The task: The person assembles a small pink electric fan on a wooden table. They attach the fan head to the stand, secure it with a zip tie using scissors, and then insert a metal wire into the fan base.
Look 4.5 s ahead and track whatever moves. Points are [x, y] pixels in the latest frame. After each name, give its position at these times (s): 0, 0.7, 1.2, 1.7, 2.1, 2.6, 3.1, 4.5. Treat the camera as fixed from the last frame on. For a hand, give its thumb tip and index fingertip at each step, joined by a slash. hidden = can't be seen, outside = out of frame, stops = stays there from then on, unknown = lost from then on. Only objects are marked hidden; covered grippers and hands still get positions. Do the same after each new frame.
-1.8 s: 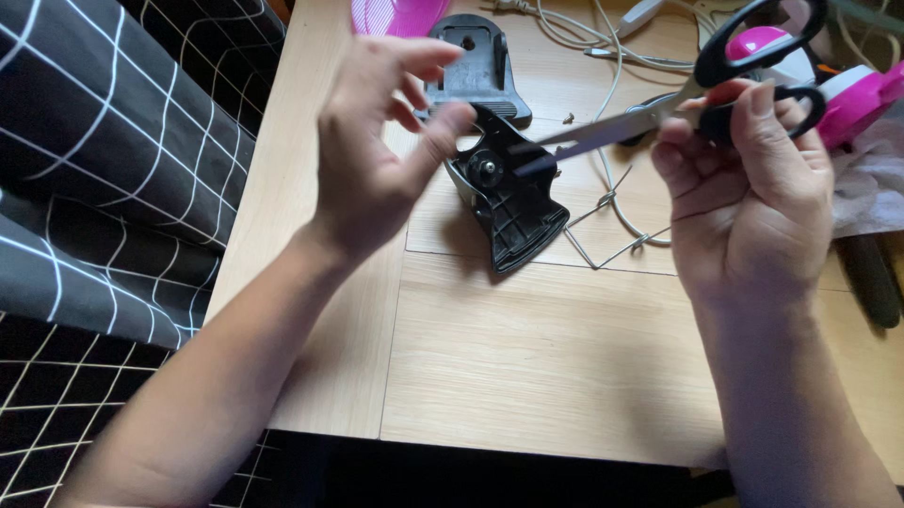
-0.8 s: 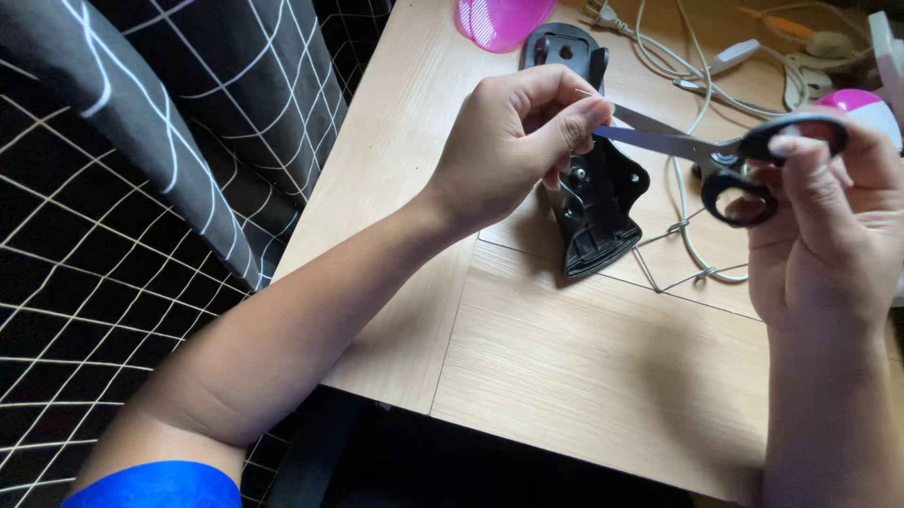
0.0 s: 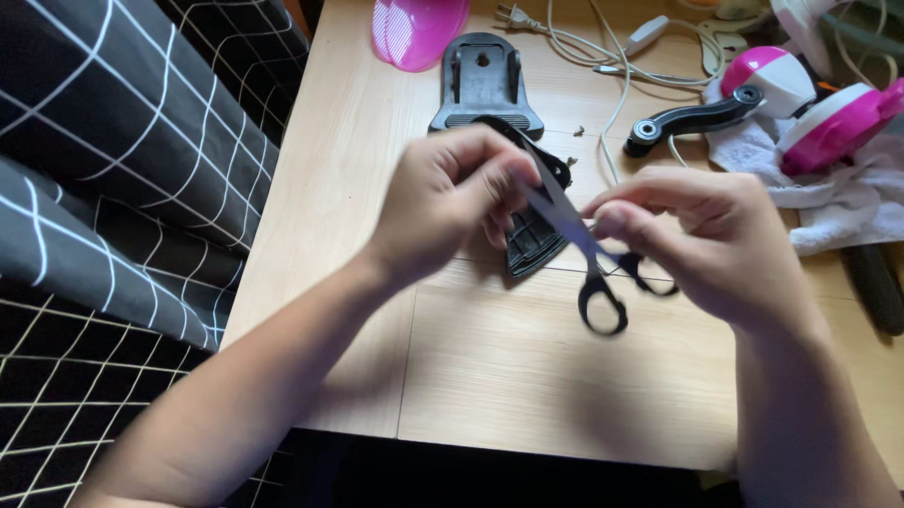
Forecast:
black-handled scissors: [582, 237] [610, 216] [636, 183] [569, 192] [574, 186] [608, 161] [612, 186] [583, 187]
black plastic fan clamp half with knob: [534, 219] [534, 219] [534, 219] [534, 219] [534, 219] [511, 203] [516, 200] [532, 200]
left hand: [523, 161]/[531, 180] [532, 166]/[538, 176] [578, 246]/[567, 142] [553, 229]/[550, 150] [520, 194]/[533, 128] [482, 158]/[462, 116] [487, 161]/[497, 122] [498, 176]/[515, 158]
right hand: [608, 214]/[593, 206] [681, 173]/[681, 167] [702, 144]/[694, 140] [592, 247]/[601, 171] [607, 224]/[595, 178] [621, 197]/[612, 153] [611, 186]/[599, 164] [593, 198]/[594, 185]

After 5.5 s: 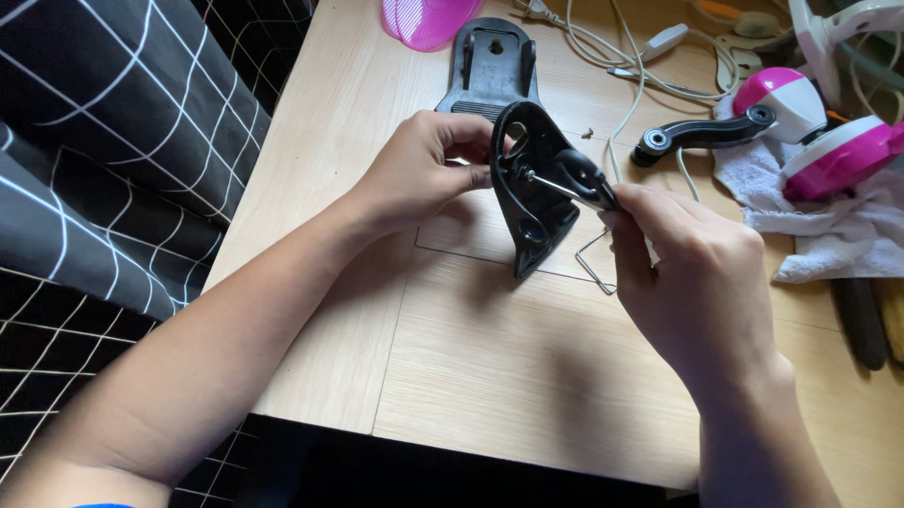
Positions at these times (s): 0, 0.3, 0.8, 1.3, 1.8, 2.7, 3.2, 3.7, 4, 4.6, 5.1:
black-handled scissors: [600, 202] [602, 238] [613, 242] [614, 220] [624, 201] [609, 163] [652, 165] [697, 147] [700, 120] [683, 85] [689, 110]
black plastic fan clamp half with knob: [534, 195] [532, 175] [528, 184] [535, 209] [543, 223] [544, 205] [555, 202] [571, 186] [568, 186] [567, 146] [547, 106]
left hand: [503, 174]/[517, 155] [492, 160]/[516, 142] [498, 166]/[520, 139] [492, 193]/[515, 174] [494, 197]/[521, 182] [505, 186]/[516, 178] [504, 197]/[518, 175] [521, 189]/[545, 175] [520, 171]/[539, 162] [514, 148]/[528, 133] [503, 146]/[510, 99]
right hand: [608, 213]/[610, 194] [590, 235]/[592, 224] [614, 200]/[590, 204] [613, 179]/[585, 178] [586, 212]/[582, 175] [564, 182]/[581, 171] [607, 185]/[606, 168] [642, 175]/[643, 155] [647, 152]/[647, 134] [619, 115]/[629, 103] [620, 132]/[622, 134]

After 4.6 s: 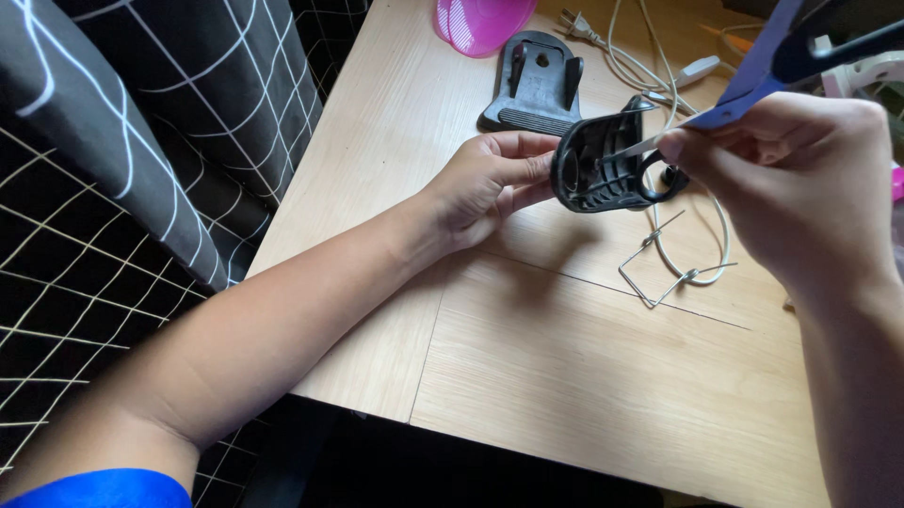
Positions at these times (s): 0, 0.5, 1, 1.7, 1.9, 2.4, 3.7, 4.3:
black-handled scissors: [727, 113] [728, 136] [701, 164] [724, 164] [703, 166] [684, 179] [682, 184] [651, 206]
black plastic fan clamp half with knob: [607, 162] [595, 124] [580, 103] [557, 76] [579, 112] [580, 123] [583, 126] [601, 148]
left hand: [557, 161]/[569, 149] [549, 158]/[557, 116] [537, 151]/[539, 109] [532, 126]/[540, 103] [535, 135]/[559, 127] [541, 143]/[563, 137] [537, 154]/[559, 133] [538, 145]/[559, 126]
right hand: [668, 135]/[676, 125] [664, 151]/[664, 154] [667, 161]/[646, 177] [706, 156]/[672, 165] [676, 161]/[648, 174] [655, 177]/[639, 176] [661, 174]/[624, 194] [647, 190]/[619, 197]

